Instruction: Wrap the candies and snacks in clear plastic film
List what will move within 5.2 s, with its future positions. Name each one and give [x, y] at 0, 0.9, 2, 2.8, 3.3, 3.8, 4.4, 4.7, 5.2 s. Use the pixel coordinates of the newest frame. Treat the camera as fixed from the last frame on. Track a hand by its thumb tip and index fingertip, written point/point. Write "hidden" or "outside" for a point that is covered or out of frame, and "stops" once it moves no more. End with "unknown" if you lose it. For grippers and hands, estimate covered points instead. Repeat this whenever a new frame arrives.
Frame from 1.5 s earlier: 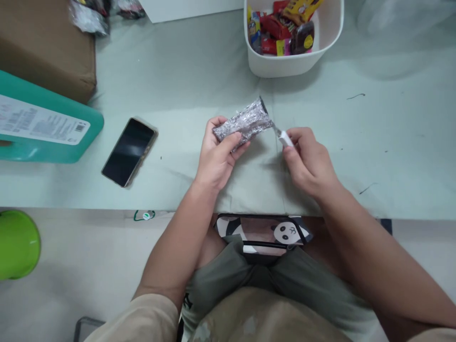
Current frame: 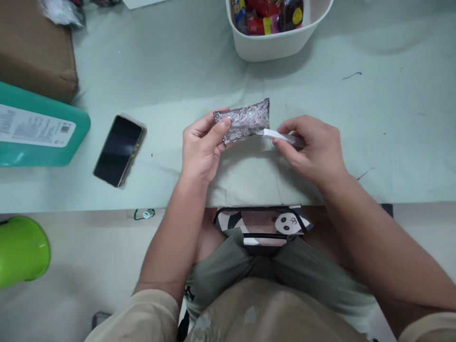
white utility knife: [282, 138] [308, 121] [314, 131] stops
brown cocoa snack bar: [242, 121] [236, 125] [264, 131] [256, 127] [266, 147] [260, 145] [219, 131] [236, 133] [231, 129]
clear plastic film from the snack bar: [245, 119] [238, 123] [261, 131] [240, 111] [269, 112] [262, 112] [220, 132] [228, 108] [247, 155]
left hand: [229, 118]/[227, 112] [220, 117]/[219, 114] [245, 127]/[241, 135] [247, 116]/[254, 115] [261, 131]/[282, 124] [258, 129]/[274, 116] [195, 109]/[231, 114] [220, 111]/[241, 108] [203, 102]/[238, 108]
right hand: [274, 140]/[277, 137] [299, 127]/[302, 124] [262, 145]/[270, 127] [270, 144]/[272, 131] [264, 154]/[268, 150] [267, 148]/[265, 155] [252, 178]/[253, 183] [253, 164]/[268, 158] [291, 130]/[291, 148]

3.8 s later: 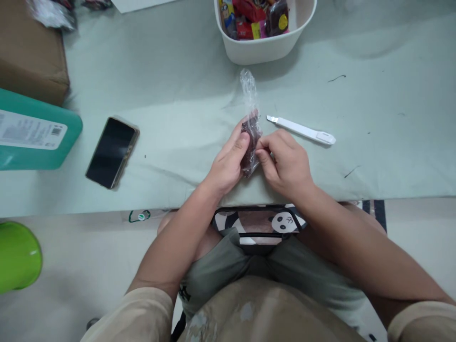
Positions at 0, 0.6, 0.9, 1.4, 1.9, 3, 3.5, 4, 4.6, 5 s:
brown cocoa snack bar: [249, 145] [211, 132] [226, 134] [222, 130] [245, 143] [252, 138] [254, 140] [248, 143] [274, 119] [281, 125]
clear plastic film from the snack bar: [251, 114] [211, 133] [218, 111] [238, 155] [248, 117] [253, 127] [256, 130] [249, 133] [277, 114] [279, 120]
left hand: [246, 130]/[263, 118] [186, 112]/[222, 115] [209, 114]/[231, 110] [193, 104]/[228, 110] [251, 127]/[252, 133] [243, 118]/[254, 131] [246, 124]/[254, 140] [240, 127]/[232, 158] [272, 148]/[248, 152] [259, 160]/[257, 150]
right hand: [256, 149]/[255, 156] [243, 177]/[244, 183] [243, 164]/[257, 158] [277, 131]/[279, 148] [250, 149]/[264, 145] [251, 152]/[266, 143] [244, 152]/[266, 135] [247, 145]/[257, 132] [259, 134]/[273, 119] [269, 133]/[278, 119]

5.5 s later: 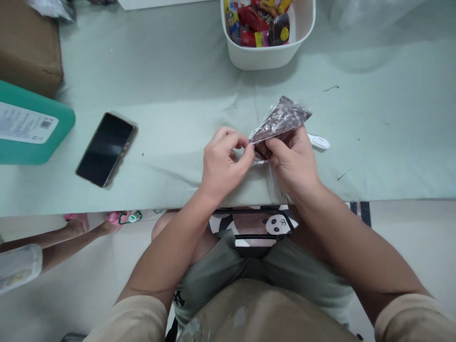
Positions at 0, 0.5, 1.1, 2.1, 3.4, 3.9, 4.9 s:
brown cocoa snack bar: [280, 128] [271, 133] [252, 151] [244, 154] [250, 138] [250, 137] [260, 139]
clear plastic film from the snack bar: [278, 123] [261, 137] [247, 139] [238, 136] [229, 105] [232, 109] [234, 147]
left hand: [249, 146]/[249, 152] [239, 137]/[232, 141] [242, 140]/[241, 139] [228, 110]/[236, 127] [242, 108]/[243, 128] [240, 110]/[232, 138] [226, 101]/[226, 124]
right hand: [262, 137]/[275, 126] [261, 144]/[269, 130] [249, 164]/[248, 139] [237, 160]/[254, 156] [246, 147]/[265, 150] [255, 130]/[252, 124] [243, 126]/[245, 125]

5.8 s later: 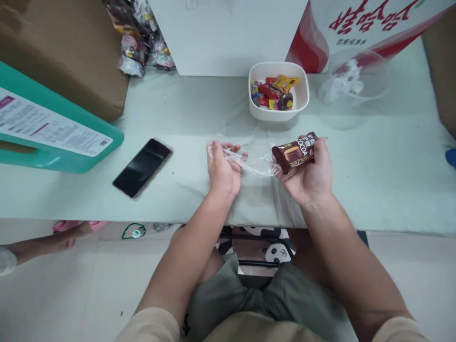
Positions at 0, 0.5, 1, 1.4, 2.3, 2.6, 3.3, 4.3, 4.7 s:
brown cocoa snack bar: [296, 153] [310, 98] [278, 88] stops
clear plastic film from the snack bar: [249, 163] [232, 146] [243, 163] [261, 174] [291, 182] [283, 169] [383, 74] hidden hidden
left hand: [215, 133]/[218, 146] [189, 126]/[197, 140] [224, 121]/[222, 137] [255, 139]/[251, 150] [282, 177]/[284, 173] [276, 172]/[283, 166] [272, 163]/[272, 163] [189, 91]/[190, 92] [175, 79]/[170, 64]
right hand: [320, 132]/[292, 140] [311, 71]/[293, 91] [269, 77]/[273, 77] [260, 192]/[269, 204] [296, 178]/[275, 188] [289, 165]/[278, 167] [368, 82]/[377, 81] [257, 181]/[255, 185] [255, 183]/[253, 186]

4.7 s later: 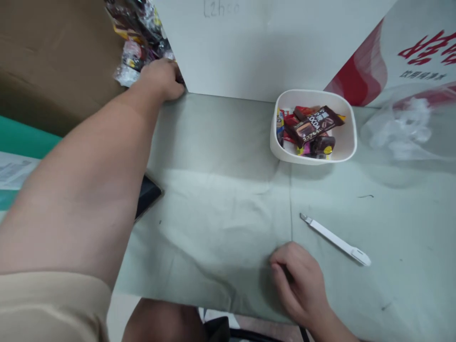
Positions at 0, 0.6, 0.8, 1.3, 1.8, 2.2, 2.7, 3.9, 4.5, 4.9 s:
white utility knife: [335, 239] [335, 239] [332, 234] [356, 239] [315, 265] [319, 260] [322, 262] [383, 264] stops
small film-wrapped bundle of colorful candies: [175, 68] [187, 128] [261, 226] [294, 235] [284, 235] [293, 238] [287, 237] [313, 266] [313, 269] [311, 263]
left hand: [185, 96]/[180, 80] [197, 142]/[190, 144] [277, 240]/[251, 205] [299, 243]/[288, 208] [288, 247]/[288, 217] [290, 250]/[294, 221] [288, 251]/[286, 217] [312, 275]/[304, 225] [312, 277]/[307, 238] [311, 271]/[303, 224]
right hand: [274, 264]/[273, 273] [321, 259]/[313, 252] [332, 241]/[334, 219] [355, 249]/[339, 234] [314, 266]/[301, 252] [316, 260]/[302, 245] [321, 260]/[306, 243] [309, 269]/[308, 256] [313, 266]/[309, 245] [308, 266]/[308, 246]

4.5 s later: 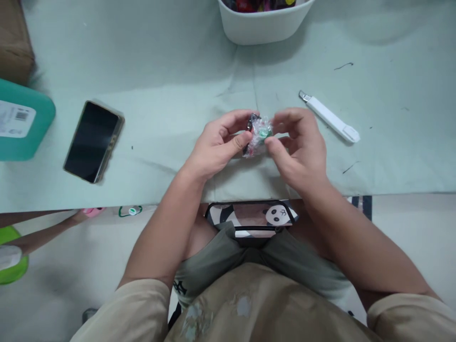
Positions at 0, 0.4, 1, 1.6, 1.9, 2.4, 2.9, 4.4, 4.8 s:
small film-wrapped bundle of colorful candies: [259, 135] [257, 132] [255, 127] [264, 127] [260, 130] [252, 139] [247, 137] [256, 143] [258, 149]
left hand: [255, 138]/[260, 118] [251, 131]/[254, 105] [253, 134]/[254, 105] [263, 147]/[242, 140] [265, 137]/[244, 128] [264, 140]/[248, 128] [263, 140]/[251, 107] [260, 138]/[262, 125] [268, 140]/[263, 136]
right hand: [263, 138]/[263, 124] [259, 140]/[264, 129] [268, 136]/[274, 109] [270, 134]/[274, 139] [263, 141]/[276, 126] [255, 143]/[274, 150] [268, 134]/[275, 135] [281, 125]/[274, 140] [268, 137]/[265, 139]

